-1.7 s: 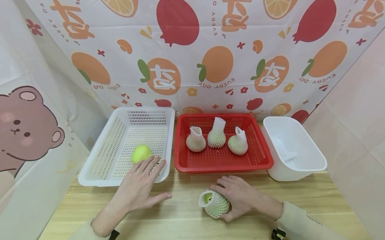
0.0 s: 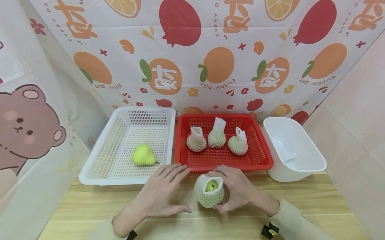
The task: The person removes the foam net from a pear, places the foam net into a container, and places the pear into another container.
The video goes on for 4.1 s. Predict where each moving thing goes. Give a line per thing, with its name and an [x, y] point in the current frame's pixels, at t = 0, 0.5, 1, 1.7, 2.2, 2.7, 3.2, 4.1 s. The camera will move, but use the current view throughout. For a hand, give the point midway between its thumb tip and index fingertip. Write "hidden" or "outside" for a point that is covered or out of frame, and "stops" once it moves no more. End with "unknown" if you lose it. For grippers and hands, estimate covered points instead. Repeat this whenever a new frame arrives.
green pear: [210, 190] [207, 186] [206, 185] [204, 186] [203, 187] [203, 186] stops
white foam net: [209, 192] [206, 188] [207, 185] [205, 185] [206, 186] [208, 185] stops
left hand: [180, 190] [190, 189] [192, 186] [191, 187] [190, 188] [190, 186] [190, 187] [189, 184]
right hand: [200, 193] [197, 188] [195, 187] [195, 189] [200, 186] [197, 187] [195, 182] [195, 182]

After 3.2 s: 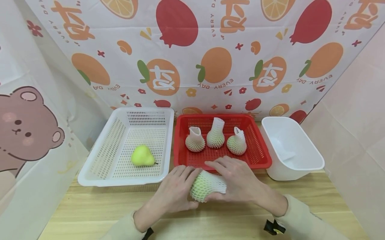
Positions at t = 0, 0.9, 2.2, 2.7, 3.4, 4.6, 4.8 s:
left hand: [189, 187] [188, 183] [190, 185] [181, 180] [187, 186] stops

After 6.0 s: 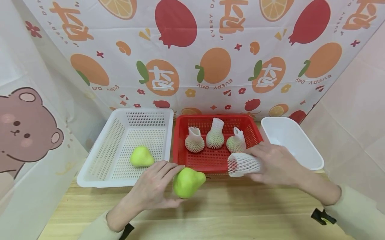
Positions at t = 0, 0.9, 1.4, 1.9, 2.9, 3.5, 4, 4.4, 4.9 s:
green pear: [188, 183] [185, 183] [185, 185] [185, 186] [179, 184] [166, 174] [157, 168] [149, 166] [142, 163]
white foam net: [243, 165] [276, 129] [282, 129] [279, 136] [283, 142] stops
left hand: [173, 184] [171, 184] [170, 186] [169, 186] [164, 185] [149, 177] [139, 169] [131, 168] [127, 165]
right hand: [236, 166] [270, 131] [275, 131] [270, 138] [266, 134] [261, 139] [256, 149] [252, 157] [248, 159]

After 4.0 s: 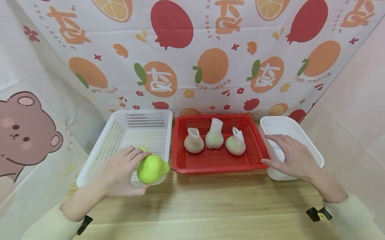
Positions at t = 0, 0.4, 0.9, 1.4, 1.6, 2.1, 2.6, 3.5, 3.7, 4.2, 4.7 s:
green pear: [152, 169] [145, 168] [138, 164] [142, 165] [143, 166] [145, 165] [143, 167] [145, 172] stops
left hand: [138, 171] [130, 170] [125, 167] [130, 168] [131, 168] [133, 168] [129, 168] [137, 168] [140, 168] [146, 170] [149, 176]
right hand: [255, 149] [251, 157] [247, 159] [245, 161] [245, 161] [242, 161] [241, 160] [239, 152] [239, 150] [236, 142] [233, 138]

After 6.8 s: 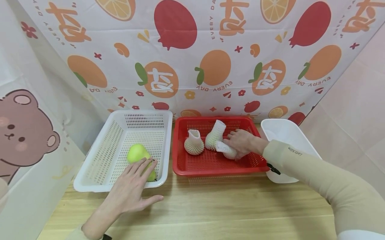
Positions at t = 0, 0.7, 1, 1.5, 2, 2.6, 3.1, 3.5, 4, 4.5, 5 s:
green pear in foam net: [228, 150] [229, 145] [230, 144] [232, 148] [234, 157] [232, 176] [225, 195] [221, 208] [219, 215] stops
right hand: [220, 151] [221, 147] [222, 145] [222, 150] [224, 159] [222, 180] [216, 199] [212, 212] [209, 216] stops

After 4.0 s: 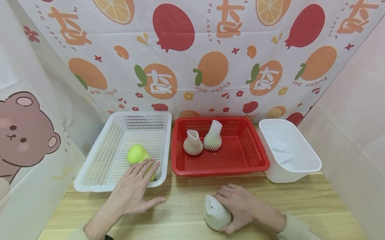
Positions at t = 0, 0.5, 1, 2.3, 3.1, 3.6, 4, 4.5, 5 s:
green pear in foam net: [217, 213] [218, 214] [217, 212] [209, 192] [204, 187] stops
left hand: [152, 181] [153, 181] [154, 183] [176, 190] [188, 188] [190, 186] [192, 187] [191, 188] [189, 187]
right hand: [207, 216] [207, 216] [208, 214] [199, 195] [194, 189] [193, 190] [194, 190] [194, 190] [198, 187]

